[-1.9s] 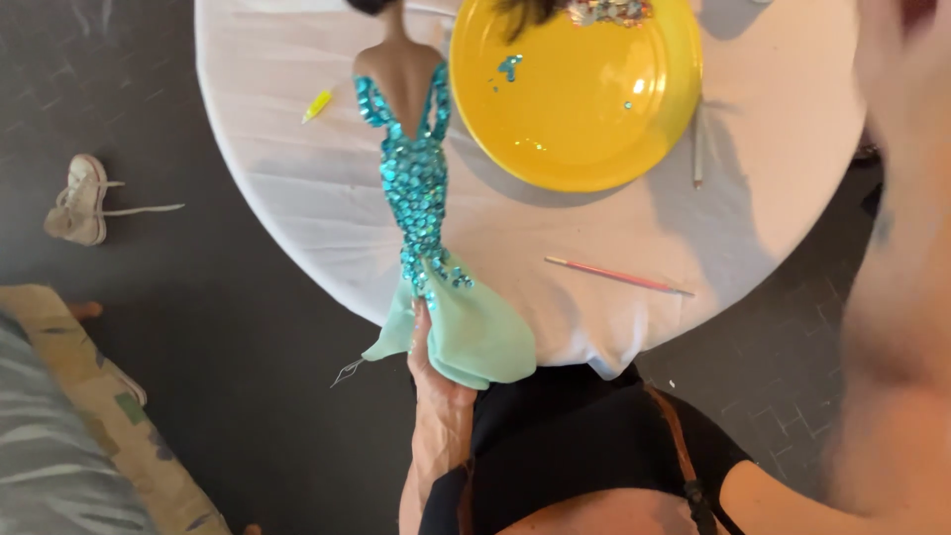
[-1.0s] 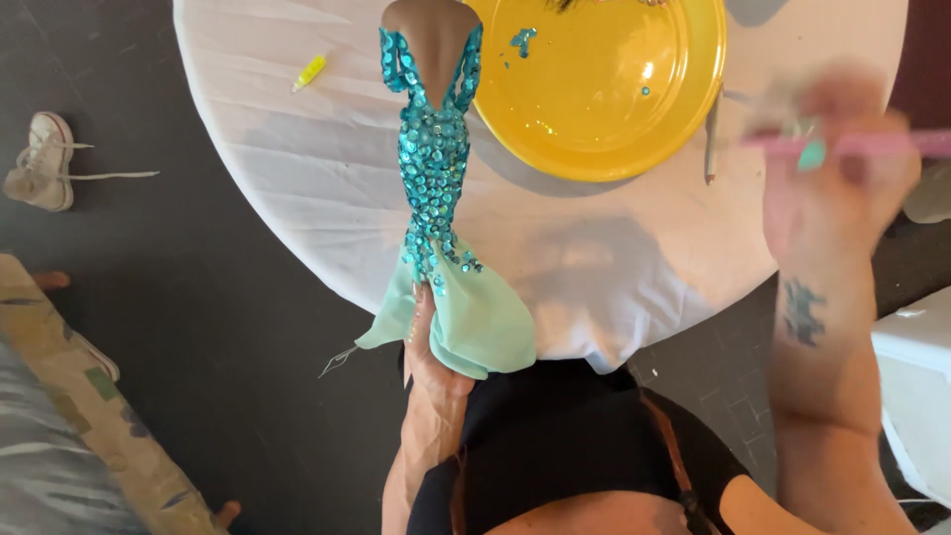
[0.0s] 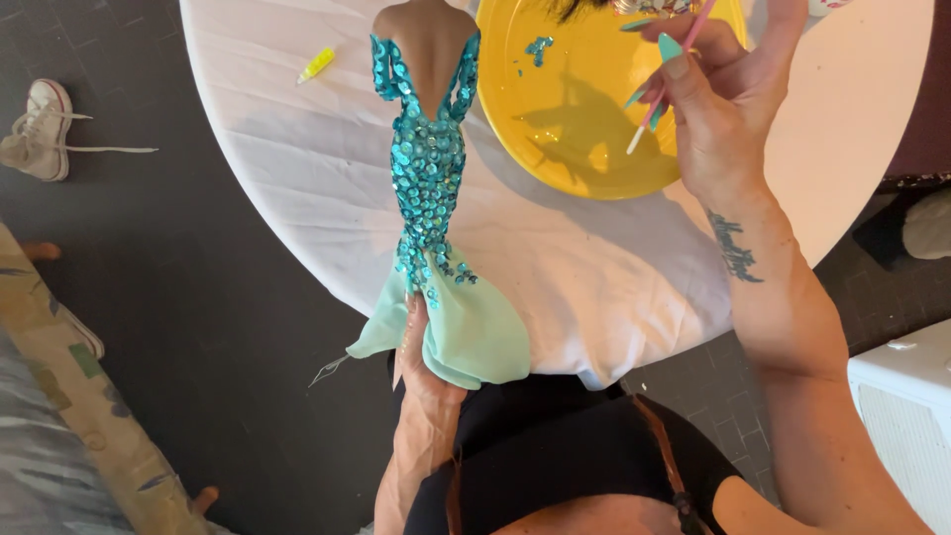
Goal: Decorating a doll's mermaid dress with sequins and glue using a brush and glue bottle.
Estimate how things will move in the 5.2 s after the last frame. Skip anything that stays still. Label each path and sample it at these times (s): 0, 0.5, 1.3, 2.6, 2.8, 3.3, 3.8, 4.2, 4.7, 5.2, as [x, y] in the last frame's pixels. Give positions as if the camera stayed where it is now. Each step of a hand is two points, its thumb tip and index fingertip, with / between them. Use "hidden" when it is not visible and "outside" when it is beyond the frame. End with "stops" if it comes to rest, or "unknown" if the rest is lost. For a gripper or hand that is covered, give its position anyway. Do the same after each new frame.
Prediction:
doll in turquoise sequin mermaid dress: [426, 181] [419, 183] [426, 187] [440, 168] [447, 166] [445, 168] stops
thin pink paintbrush: [673, 71] [721, 34] [681, 78] [646, 69] [666, 74] [619, 52] [617, 60] [616, 63] [629, 49] [604, 45]
left hand: [417, 299]/[435, 273] [415, 300]/[430, 274] [415, 308]/[436, 279] [413, 289]/[438, 257] [417, 287]/[444, 255] [415, 287]/[436, 256] [413, 288]/[437, 254] [415, 288]/[444, 255] [417, 288]/[432, 252] [417, 289]/[433, 255]
right hand: [676, 50]/outside [703, 35]/[688, 34] [628, 96]/[630, 99] [656, 51]/[637, 66] [671, 59]/[670, 75] [579, 63]/[573, 54] [546, 81]/[551, 73] [538, 86]/[544, 81] [590, 58]/[585, 51] [570, 60]/[562, 54]

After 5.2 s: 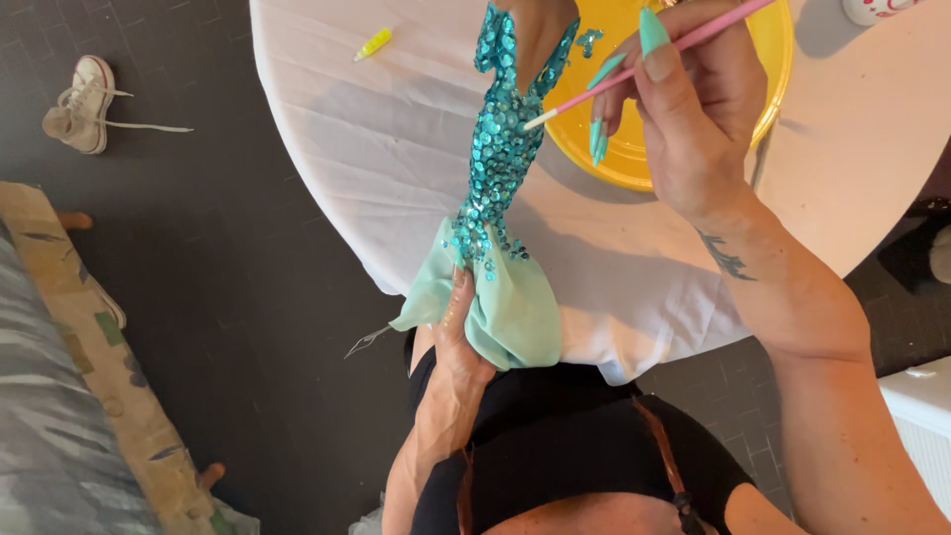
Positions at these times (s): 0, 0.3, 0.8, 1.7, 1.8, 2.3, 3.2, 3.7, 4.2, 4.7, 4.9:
thin pink paintbrush: [684, 43] [681, 43] [699, 41] [870, 226] [812, 142] [735, 89] [699, 76] [705, 43] [722, 59] stops
right hand: [654, 54]/[644, 49] [650, 58]/[634, 51] [676, 49]/[666, 39] [824, 200]/[819, 185] [765, 136]/[767, 123] [675, 99]/[675, 100] [689, 72]/[680, 89] [661, 50]/[653, 44] [617, 77]/[619, 78] [608, 85]/[611, 82] [622, 75]/[623, 77]

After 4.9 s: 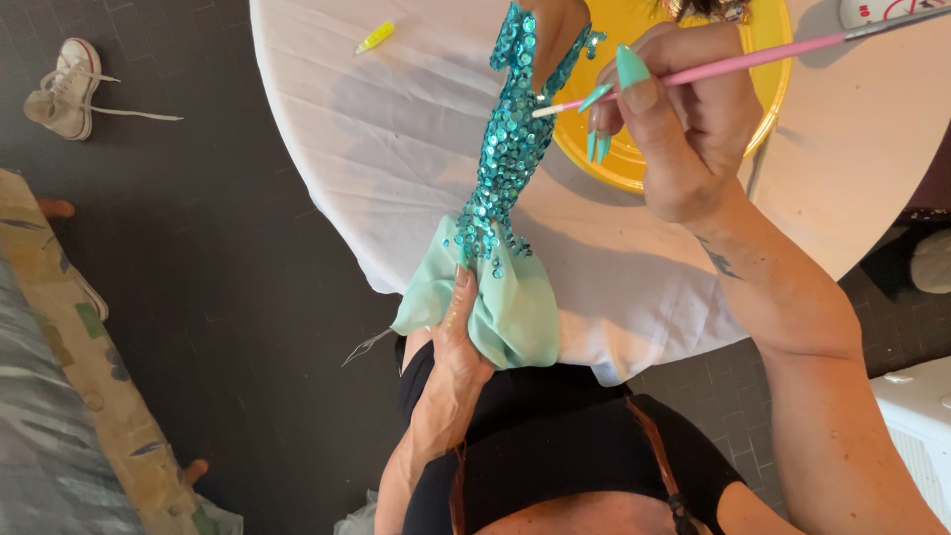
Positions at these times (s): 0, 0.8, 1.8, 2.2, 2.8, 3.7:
doll in turquoise sequin mermaid dress: [508, 163] [544, 215] [544, 237] [552, 234] [562, 236] [564, 233]
thin pink paintbrush: [731, 64] [899, 178] [822, 293] [832, 298] [842, 303] [848, 306]
left hand: [463, 270]/[488, 244] [448, 280]/[466, 254] [416, 193]/[440, 212] [441, 202]/[448, 198] [448, 206]/[470, 201] [456, 208]/[463, 200]
right hand: [635, 74]/[636, 77] [927, 119]/[915, 72] [764, 274]/[791, 233] [776, 278]/[801, 239] [792, 282]/[803, 242] [797, 291]/[804, 249]

